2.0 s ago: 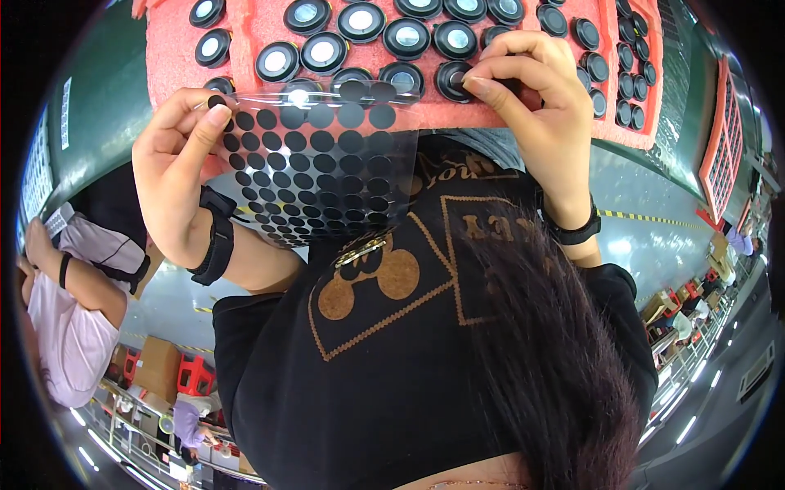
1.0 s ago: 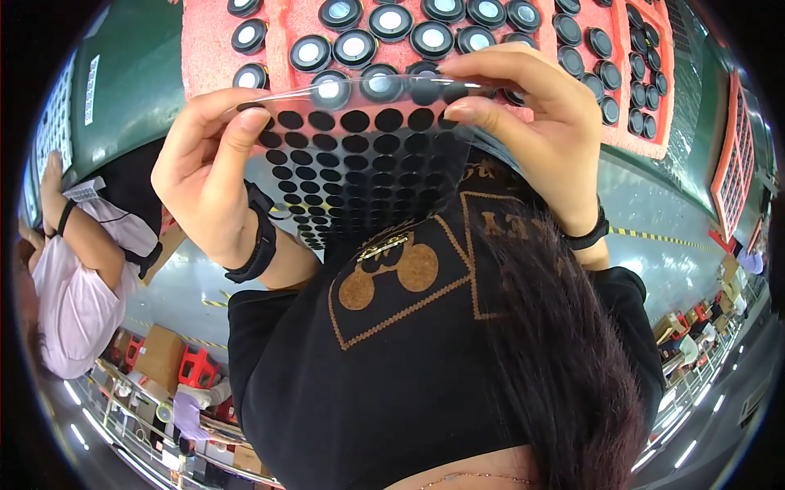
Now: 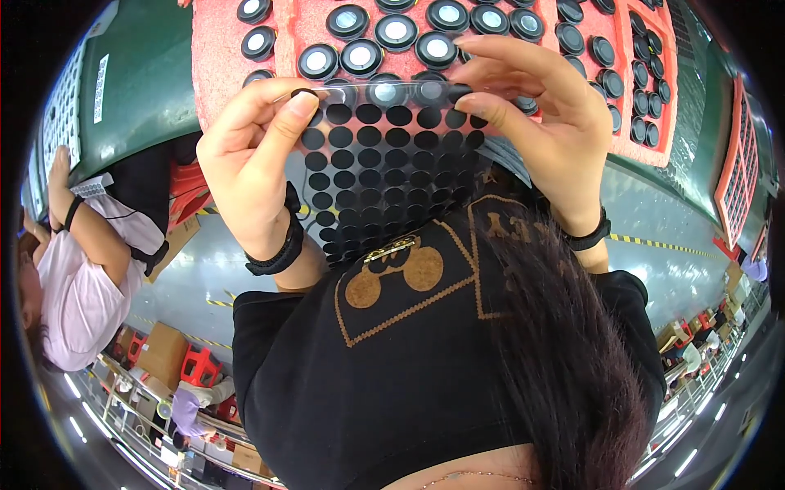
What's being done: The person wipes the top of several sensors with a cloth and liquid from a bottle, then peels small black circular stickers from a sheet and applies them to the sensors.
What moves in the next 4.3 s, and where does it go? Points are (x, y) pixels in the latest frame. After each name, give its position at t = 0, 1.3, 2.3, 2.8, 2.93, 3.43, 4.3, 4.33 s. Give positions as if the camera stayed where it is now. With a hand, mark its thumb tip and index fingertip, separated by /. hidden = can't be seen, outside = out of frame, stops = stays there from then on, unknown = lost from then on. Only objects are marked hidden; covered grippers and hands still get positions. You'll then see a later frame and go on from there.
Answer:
clear sheet of black round stickers: (390, 159) (299, 171) (297, 174) (313, 188) (313, 194) (301, 188) (263, 203) (263, 202)
black round sticker: (304, 94) (204, 147) (207, 149) (258, 124) (258, 139) (280, 121) (312, 99) (314, 97)
black round sticker: (459, 93) (421, 76) hidden hidden hidden hidden hidden hidden
left hand: (306, 98)/(308, 82) (204, 149)/(205, 135) (207, 151)/(208, 136) (244, 128)/(247, 117) (241, 133)/(253, 122) (193, 154)/(220, 147) (154, 186)/(179, 170) (152, 188)/(178, 171)
right hand: (468, 98)/(465, 49) (432, 70)/(424, 29) (383, 61)/(380, 47) (280, 124)/(252, 105) (269, 143)/(252, 121) (277, 128)/(261, 119) (325, 93)/(304, 49) (329, 92)/(306, 41)

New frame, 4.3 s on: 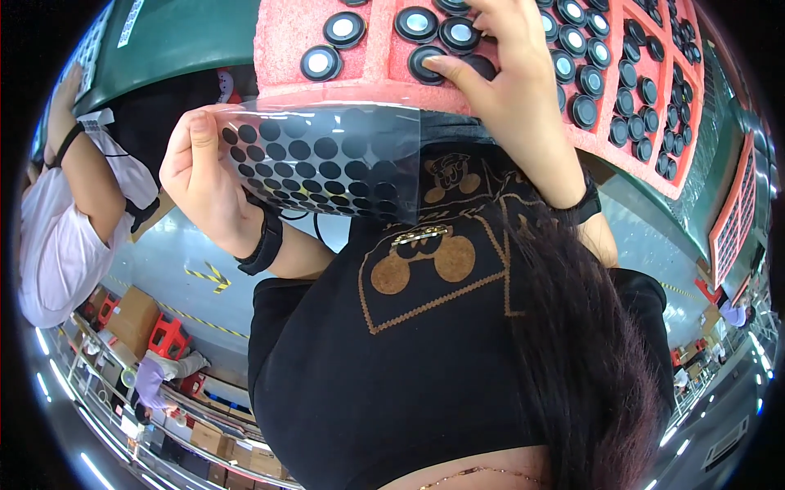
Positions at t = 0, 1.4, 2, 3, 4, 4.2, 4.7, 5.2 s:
clear sheet of black round stickers: (324, 159) (502, 121) (503, 116) (512, 111) (500, 128) (500, 127) (498, 127) (490, 129)
left hand: (195, 112)/(229, 103) (481, 69)/(484, 67) (482, 70)/(485, 65) (466, 51)/(480, 60) (453, 63)/(456, 71) (454, 61)/(460, 71) (449, 61)/(455, 71) (446, 61)/(452, 72)
right hand: (439, 65)/(447, 9) (536, 89)/(542, 75) (536, 92)/(544, 76) (544, 78)/(620, 9) (560, 58)/(635, 17) (562, 52)/(640, 11) (581, 59)/(622, 20) (575, 68)/(603, 39)

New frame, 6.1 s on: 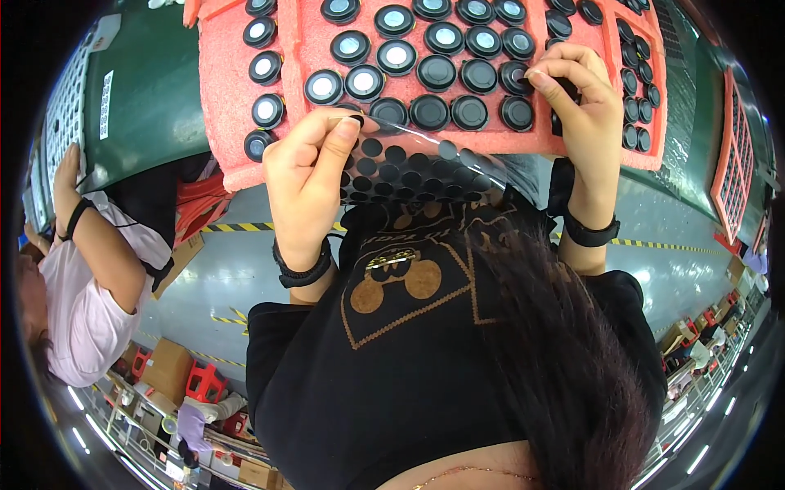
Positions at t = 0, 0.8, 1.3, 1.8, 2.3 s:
clear sheet of black round stickers: (415, 169) (419, 161) (405, 151) (410, 143) (389, 167)
left hand: (350, 119)/(365, 121) (343, 117)/(357, 115) (335, 113)/(348, 107) unknown
right hand: (534, 75)/(536, 68) (486, 129)/(485, 85) (468, 134)/(461, 126) (479, 108)/(473, 90) (431, 65)/outside

